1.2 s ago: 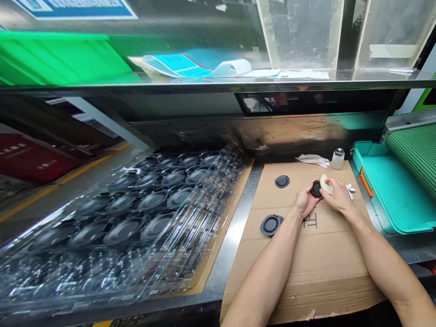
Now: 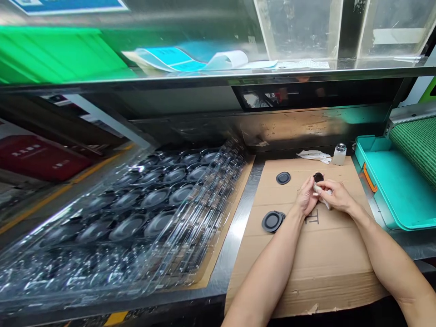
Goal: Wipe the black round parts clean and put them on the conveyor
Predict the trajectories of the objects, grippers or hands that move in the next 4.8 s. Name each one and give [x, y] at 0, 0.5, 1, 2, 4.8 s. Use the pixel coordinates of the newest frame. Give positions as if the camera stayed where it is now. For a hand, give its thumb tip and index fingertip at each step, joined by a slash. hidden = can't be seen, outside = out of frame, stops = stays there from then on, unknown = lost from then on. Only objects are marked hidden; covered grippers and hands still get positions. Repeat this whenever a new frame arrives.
black round part: [318, 179] [304, 178] [311, 181] [312, 180] hidden
small white cloth: [321, 193] [336, 179] [341, 186] stops
left hand: [314, 176]/[319, 174] [293, 172]/[306, 173] [322, 182]/[302, 168] [324, 184]/[305, 170] [428, 153]/[415, 145]
right hand: [319, 190]/[316, 188] [337, 179]/[335, 178] [322, 196]/[324, 190] [325, 201]/[322, 196] unknown

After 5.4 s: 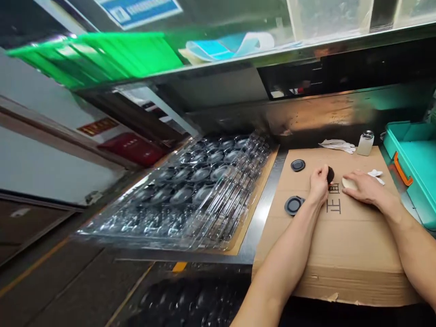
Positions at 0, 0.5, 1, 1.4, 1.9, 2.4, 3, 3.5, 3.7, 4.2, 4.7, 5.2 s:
black round part: [330, 174] [337, 177] [336, 173] [339, 166] [334, 171] [329, 171] [341, 175] [340, 174] [336, 173] [342, 176] stops
cream half-round sponge: [348, 183] [344, 169] [343, 170] [335, 172] [330, 179] [354, 201] stops
small white cloth: [375, 175] [375, 175] [375, 175] [375, 175] [375, 175] [359, 171] [344, 175] [342, 176] [336, 182] [352, 176] [349, 175] [344, 176]
left hand: [330, 162]/[327, 170] [334, 166]/[340, 166] [332, 167]/[337, 161] [333, 166]/[338, 159] [331, 166]/[338, 165] [318, 165]/[329, 159] [335, 167]/[345, 162] [334, 168]/[343, 167] [331, 168]/[340, 166] [334, 168]/[343, 167] stops
right hand: [344, 190]/[343, 180] [339, 173]/[344, 166] [337, 176]/[339, 167] [334, 179]/[335, 169] [333, 185]/[328, 179] [358, 170]/[358, 167] [342, 174]/[339, 174] [343, 176]/[341, 178] [339, 181]/[337, 182] [349, 172]/[348, 176] [346, 172]/[344, 173] [344, 178]/[341, 180]

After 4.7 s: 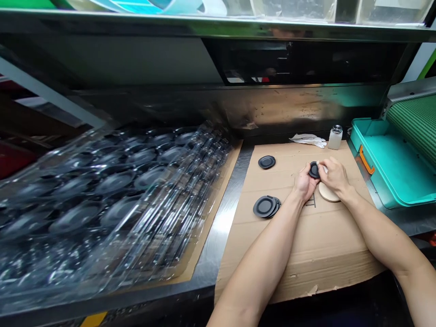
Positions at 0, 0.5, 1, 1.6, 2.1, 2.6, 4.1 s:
black round part: [314, 170] [314, 170] [315, 170] [305, 165] [312, 165] [309, 168] [314, 172]
cream half-round sponge: [328, 193] [328, 193] [328, 193] [323, 179] [309, 170] [326, 159] hidden
small white cloth: [323, 167] [318, 169] [324, 171] [338, 174] [352, 176] [352, 176] [317, 167]
left hand: [309, 163]/[317, 161] [310, 163]/[317, 161] [306, 163]/[316, 162] [295, 161]/[305, 154] [303, 161]/[316, 157] [300, 161]/[310, 159] [313, 164]/[321, 159]
right hand: [320, 166]/[318, 166] [319, 171]/[316, 173] [322, 173]/[319, 175] [324, 186]/[325, 179] [311, 175]/[310, 168] [324, 166]/[324, 162] [320, 166]/[320, 168]

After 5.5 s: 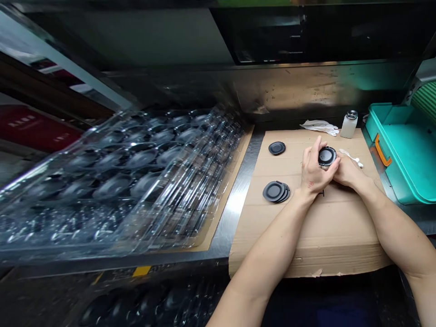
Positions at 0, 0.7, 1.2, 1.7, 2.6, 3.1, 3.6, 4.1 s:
black round part: [327, 156] [317, 174] [273, 192] hidden hidden hidden hidden hidden
stack of black round parts: [277, 193] [277, 193] [279, 194] [288, 202] [319, 259] [332, 284] [332, 275] [326, 276]
left hand: [332, 151]/[323, 137] [318, 180]/[318, 168] [279, 199]/[277, 176] [296, 209]/[295, 192] outside/[336, 316] [337, 269]/[336, 267] [340, 290]/[336, 265] [330, 262]/[329, 256]
right hand: [327, 167]/[327, 162] [323, 170]/[325, 161] [322, 172]/[324, 163] [335, 185]/[330, 178] outside outside outside outside

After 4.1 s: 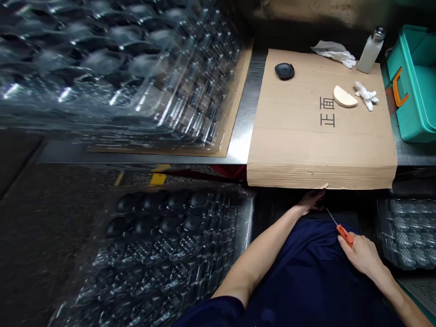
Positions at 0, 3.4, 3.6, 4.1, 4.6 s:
stack of black round parts: [320, 203] [107, 243] [106, 245] [122, 247] [127, 244]
left hand: [326, 192]/[323, 191] [131, 237]/[103, 236] [138, 240]/[106, 234] [83, 240]/[140, 223] [57, 242]/[154, 215]

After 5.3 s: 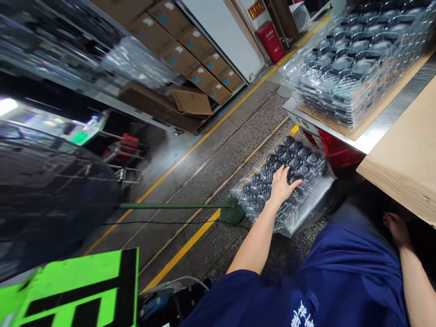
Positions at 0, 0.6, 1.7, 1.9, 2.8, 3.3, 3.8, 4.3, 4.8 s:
left hand: [302, 180]/[292, 167] [368, 218]/[378, 223] unknown
right hand: [386, 214]/[385, 215] [417, 268]/[407, 247] unknown

